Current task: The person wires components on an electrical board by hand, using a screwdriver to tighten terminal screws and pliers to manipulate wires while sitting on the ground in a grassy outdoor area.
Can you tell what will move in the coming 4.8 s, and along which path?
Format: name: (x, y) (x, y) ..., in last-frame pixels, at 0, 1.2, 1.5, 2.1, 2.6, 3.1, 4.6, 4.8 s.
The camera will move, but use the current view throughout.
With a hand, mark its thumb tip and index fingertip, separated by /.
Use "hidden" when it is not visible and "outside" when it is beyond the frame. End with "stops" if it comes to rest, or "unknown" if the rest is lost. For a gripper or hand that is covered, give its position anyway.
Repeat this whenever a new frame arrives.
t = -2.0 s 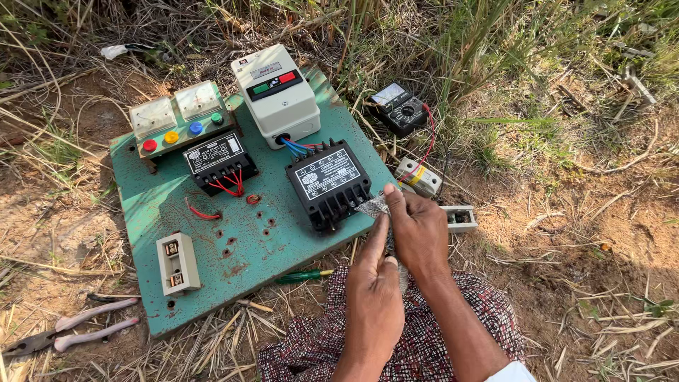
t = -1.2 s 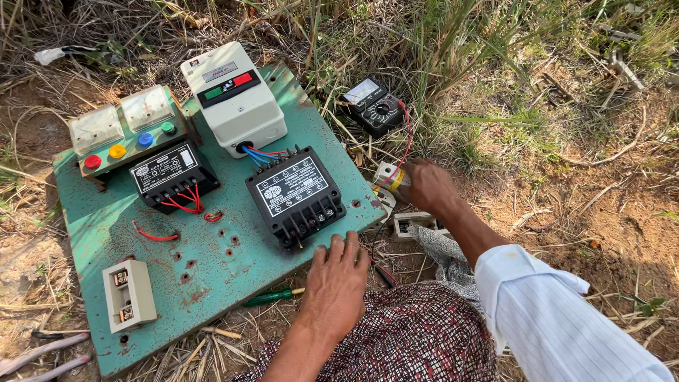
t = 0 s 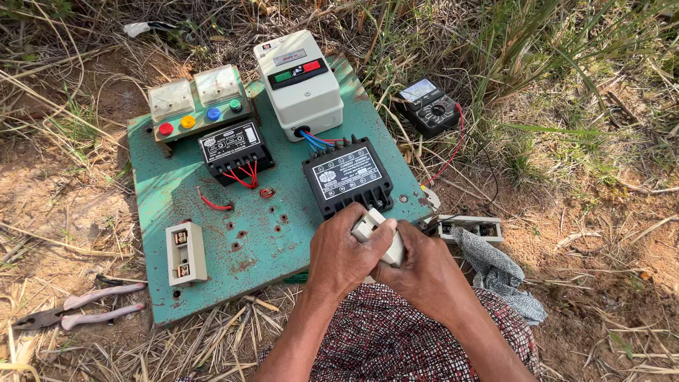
white ceramic fuse base: (369, 229) (286, 240) (284, 226) (258, 255) (265, 260) (274, 249) (305, 236) (305, 236)
white fuse carrier with yellow band: (387, 243) (299, 251) (295, 241) (332, 237) (425, 273) hidden (440, 273) (440, 273)
white ceramic fuse base: (430, 197) (430, 197) (430, 197) (430, 197) (430, 197) (430, 197) (436, 191) (451, 194)
white fuse carrier with yellow band: hidden hidden hidden hidden hidden hidden (443, 178) (468, 184)
left hand: (390, 227)/(369, 237) (265, 192)/(297, 214) (260, 180)/(289, 203) (217, 199)/(267, 226) (231, 207)/(271, 233) (255, 209)/(281, 224) (272, 204)/(286, 192) (242, 216)/(267, 206)
right hand: (381, 267)/(388, 246) (294, 259)/(327, 238) (288, 259)/(323, 248) (331, 241)/(347, 223) (432, 264)/(425, 245) (386, 252)/(387, 251) (439, 186)/(442, 182) (462, 181)/(473, 186)

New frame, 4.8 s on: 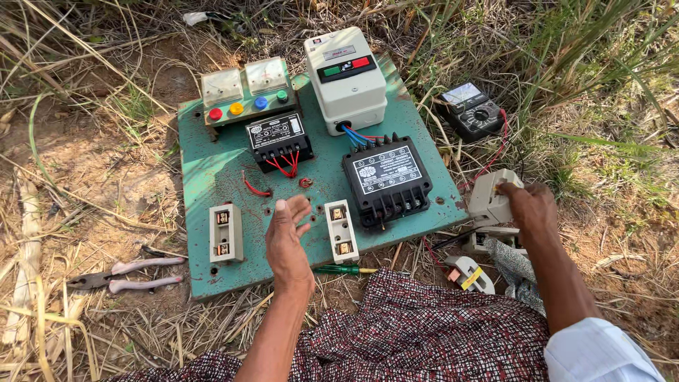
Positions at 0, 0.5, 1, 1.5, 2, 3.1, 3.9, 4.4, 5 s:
white ceramic fuse base: (485, 199) (386, 250) (312, 267) (313, 267) (254, 231) (280, 254) (289, 239) (295, 242) (286, 234)
white fuse carrier with yellow band: (506, 191) (424, 244) (343, 270) (310, 311) (339, 306) (449, 267) stops
left hand: (278, 206)/(301, 198) (315, 224)/(336, 220) (329, 236)/(327, 237) (330, 234)/(330, 248) (232, 164)/(253, 186) (260, 198)/(279, 220) (273, 212)/(284, 203) (284, 207)/(294, 192) (399, 267)/(398, 242)
right hand: (499, 187)/(509, 193) (419, 248)/(428, 221) (326, 298)/(346, 264) (309, 290)/(344, 277) (341, 301)/(359, 277) (344, 279)/(348, 241) (285, 268)/(308, 249) (301, 250)/(318, 232) (509, 205)/(514, 222)

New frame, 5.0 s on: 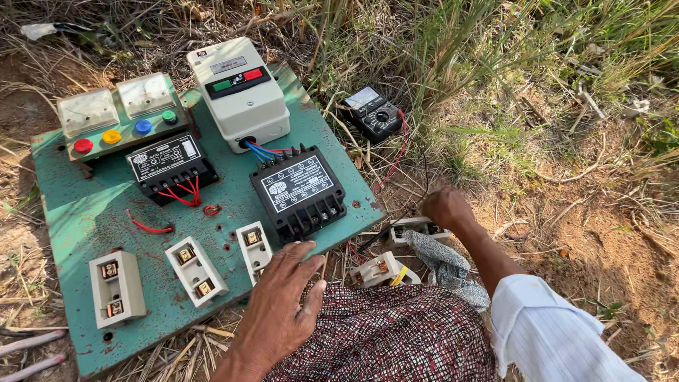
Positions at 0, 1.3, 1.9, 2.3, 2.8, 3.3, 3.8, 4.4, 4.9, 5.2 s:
white ceramic fuse base: (196, 272) (196, 272) (196, 272) (196, 272) (196, 272) (196, 272) (196, 272) (205, 269) (214, 267) (213, 269)
left hand: (321, 287)/(318, 259) (352, 279)/(352, 253) (353, 278)/(352, 252) (354, 282)/(355, 253) (354, 281)/(352, 254) (344, 259)/(344, 244) (216, 283)/(237, 289) (220, 304)/(157, 255) (224, 307)/(167, 252) (226, 307)/(169, 244)
right hand: (425, 201)/(432, 216) (434, 195)/(433, 202) (437, 194)/(434, 200) (435, 193)/(430, 197) (439, 196)/(433, 198) (391, 212)/(381, 213) (244, 305)/(234, 296) (250, 268)/(242, 253) (217, 262)/(206, 258) (215, 270)/(208, 263)

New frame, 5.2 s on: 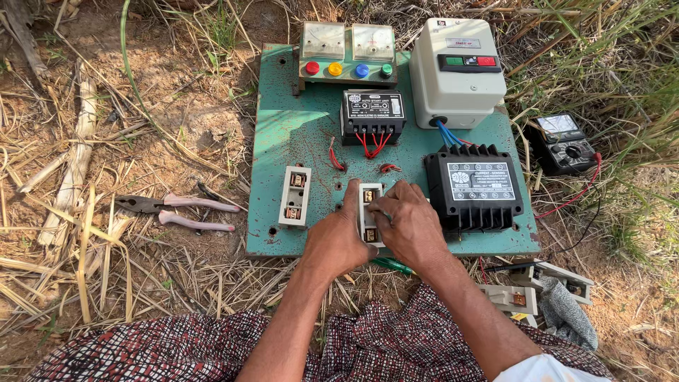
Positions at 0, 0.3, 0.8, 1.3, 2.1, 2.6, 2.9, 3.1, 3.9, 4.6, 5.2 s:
white ceramic fuse base: (370, 214) (372, 214) (372, 213) (374, 213) (377, 213) (376, 216) (376, 216) (381, 208) (364, 194) (358, 191) (348, 194)
green-handled screwdriver: (395, 265) (395, 265) (395, 265) (395, 265) (395, 265) (395, 265) (395, 265) (395, 265) (395, 265) (395, 265) (382, 258)
left hand: (374, 253)/(346, 177) (370, 253)/(348, 179) (372, 254)/(349, 178) (373, 250)/(351, 177) (370, 250)/(355, 179) (369, 250)/(357, 177) (374, 252)/(360, 174) (373, 249)/(362, 173) (328, 219)/(328, 191) (338, 224)/(337, 197) (366, 229)/(323, 194)
right hand: (378, 217)/(373, 207) (381, 217)/(378, 205) (379, 217)/(379, 204) (383, 215)/(387, 204) (380, 216)/(383, 200) (381, 216)/(391, 199) (383, 217)/(400, 184) (370, 230)/(402, 189) (364, 193)/(373, 176) (344, 197)/(372, 165) (399, 278)/(401, 264)

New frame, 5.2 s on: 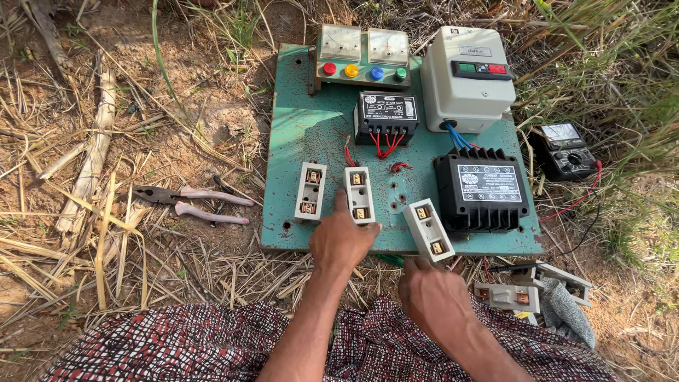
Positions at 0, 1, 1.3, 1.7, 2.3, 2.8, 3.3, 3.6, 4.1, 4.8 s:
white ceramic fuse base: (429, 230) (429, 230) (445, 226) (481, 236) (598, 234) (596, 237) (609, 234) stops
green-handled screwdriver: (393, 260) (428, 248) (417, 276) stops
left hand: (380, 230)/(337, 194) (378, 224)/(339, 199) (377, 214)/(339, 190) (398, 224)/(391, 208) (393, 233)/(408, 216) (495, 266)/(510, 255) (510, 233)/(532, 253) (485, 220)/(521, 245) (486, 218)/(501, 229) (372, 258)/(378, 184)
right hand: (410, 280)/(412, 266) (431, 256)/(435, 204) (407, 272)/(426, 247) (440, 255)/(462, 220) (573, 251)/(589, 241) (558, 253)/(560, 232) (556, 238)/(558, 220) (527, 276)/(524, 260) (495, 259)/(496, 249) (464, 254)/(466, 259)

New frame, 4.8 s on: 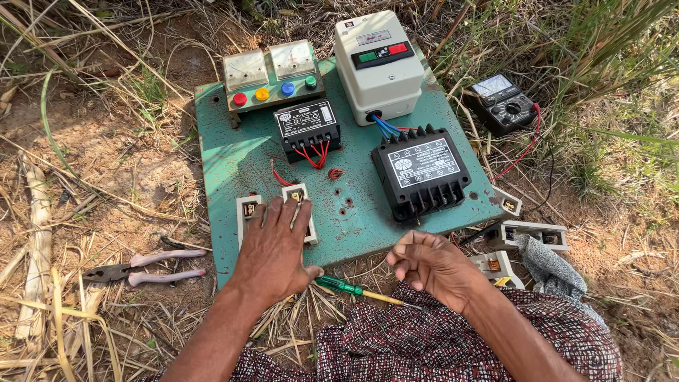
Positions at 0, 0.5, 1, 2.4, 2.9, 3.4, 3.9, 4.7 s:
white ceramic fuse base: (299, 212) (296, 211) (296, 212) (336, 24) outside outside outside outside
teal electrical board with mounted components: (339, 173) (339, 173) (339, 173) (403, 34) (402, 14) (399, 10) (398, 11) (400, 5)
left hand: (317, 275)/(305, 202) (305, 279)/(311, 216) (299, 268)/(319, 216) (327, 82)/(348, 36) (329, 54)/(344, 12) (329, 56)/(341, 8) (332, 56)/(345, 7) (332, 51)/(344, 7)
right hand: (400, 246)/(403, 250) (384, 256)/(383, 256) (360, 267)/(368, 265) (341, 89)/(344, 82) (344, 61)/(344, 55) (346, 56)/(337, 54) (343, 52)/(336, 52) (340, 50)/(329, 51)

